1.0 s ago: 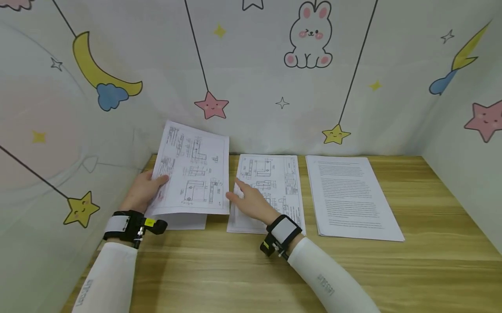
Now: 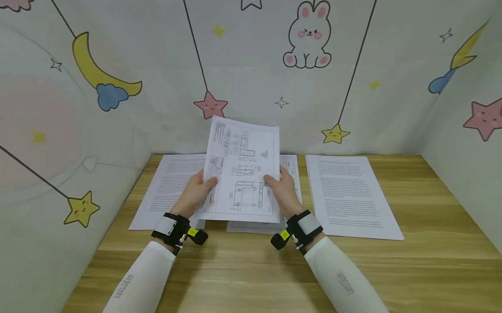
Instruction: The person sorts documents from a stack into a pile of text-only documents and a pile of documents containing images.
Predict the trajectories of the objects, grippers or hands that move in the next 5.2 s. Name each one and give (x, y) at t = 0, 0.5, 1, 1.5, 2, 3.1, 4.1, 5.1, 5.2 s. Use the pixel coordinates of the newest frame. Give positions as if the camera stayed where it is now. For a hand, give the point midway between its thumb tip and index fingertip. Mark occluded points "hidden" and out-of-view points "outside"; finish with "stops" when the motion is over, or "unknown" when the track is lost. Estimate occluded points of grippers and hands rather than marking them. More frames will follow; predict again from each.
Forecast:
technical drawing sheets: (242, 172) (261, 173) (271, 182) (268, 189) stops
left hand: (214, 173) (232, 175) (242, 184) (240, 189) (238, 191) (237, 196) (215, 180) (172, 194) (173, 196)
right hand: (264, 169) (282, 173) (291, 180) (289, 186) (291, 186) (289, 200) (273, 188) (239, 192) (234, 196)

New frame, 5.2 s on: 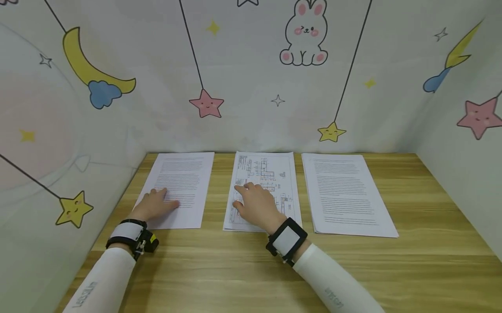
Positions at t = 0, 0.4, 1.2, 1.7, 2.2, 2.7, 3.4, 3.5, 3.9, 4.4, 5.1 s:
text-only sheets: (174, 189) (174, 189) (174, 189) (174, 189) (174, 189) (174, 189) (180, 187) (179, 187) (178, 188) (182, 173) (207, 172)
left hand: (169, 195) (173, 198) (164, 195) (163, 194) (163, 192) (161, 190) (152, 187) (149, 188) (145, 183) (148, 175) (174, 171)
right hand: (230, 194) (209, 212) (198, 228) (197, 228) unknown

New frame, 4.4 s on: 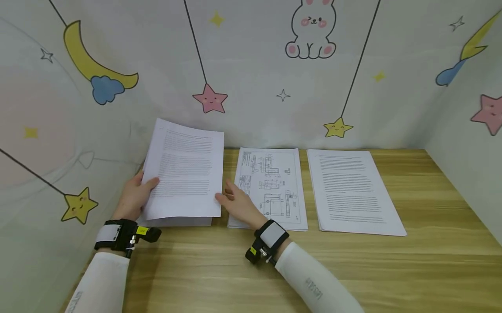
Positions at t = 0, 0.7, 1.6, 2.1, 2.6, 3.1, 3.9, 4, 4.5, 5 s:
text-only sheets: (185, 171) (211, 170) (222, 170) (212, 170) (197, 156) (224, 156) (254, 172) (257, 171) (274, 171) (304, 164)
left hand: (151, 172) (178, 168) (172, 155) (187, 163) (170, 150) (197, 152) (227, 163) (231, 163) (250, 163) (276, 157)
right hand: (217, 186) (228, 177) (244, 173) (233, 174) (246, 162) (264, 156) (274, 167) (276, 168) (294, 170) (324, 163)

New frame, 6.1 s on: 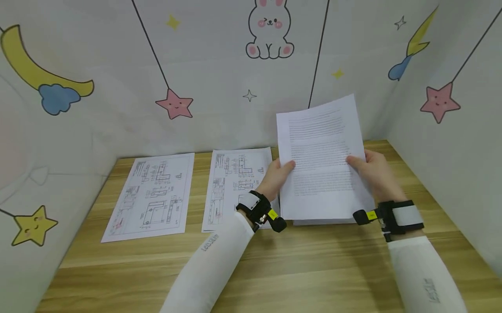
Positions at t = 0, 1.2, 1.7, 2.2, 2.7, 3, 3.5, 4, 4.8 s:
text-only sheets: (322, 163) (320, 182) (317, 184) (315, 184) (316, 185) (320, 185) stops
left hand: (291, 160) (290, 186) (287, 183) (286, 192) (282, 178) (266, 170) (220, 164) (175, 172) (139, 192)
right hand: (342, 153) (335, 172) (335, 173) (334, 170) (323, 172) (306, 166) (270, 166) (239, 172) (194, 198)

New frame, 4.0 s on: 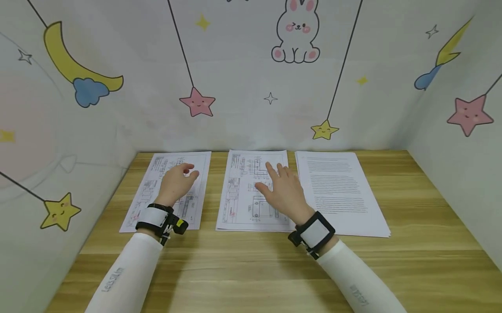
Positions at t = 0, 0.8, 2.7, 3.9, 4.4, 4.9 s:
technical drawing sheets: (167, 190) (167, 190) (169, 191) (169, 190) (173, 181) (192, 176)
left hand: (193, 169) (157, 186) (146, 199) (145, 183) (150, 171) (166, 167)
right hand: (257, 173) (211, 196) unknown

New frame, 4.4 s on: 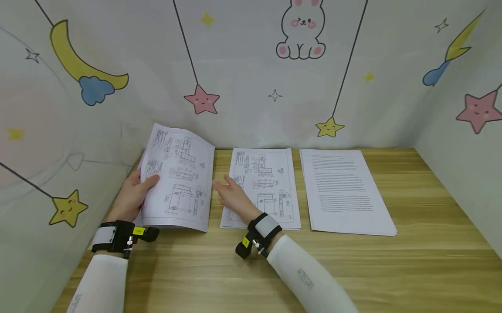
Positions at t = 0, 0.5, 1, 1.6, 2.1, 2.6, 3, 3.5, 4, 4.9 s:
technical drawing sheets: (178, 178) (197, 173) (205, 179) (205, 179) (200, 179) (193, 170) (201, 160) (221, 157) (251, 172) (264, 179)
left hand: (155, 169) (170, 165) (172, 167) (166, 154) (176, 157) (169, 145) (172, 134) (190, 132) (221, 149) (237, 165)
right hand: (216, 177) (220, 168) (222, 173) (224, 174) (220, 175) (220, 170) (227, 160) (249, 154) (270, 162) (282, 169)

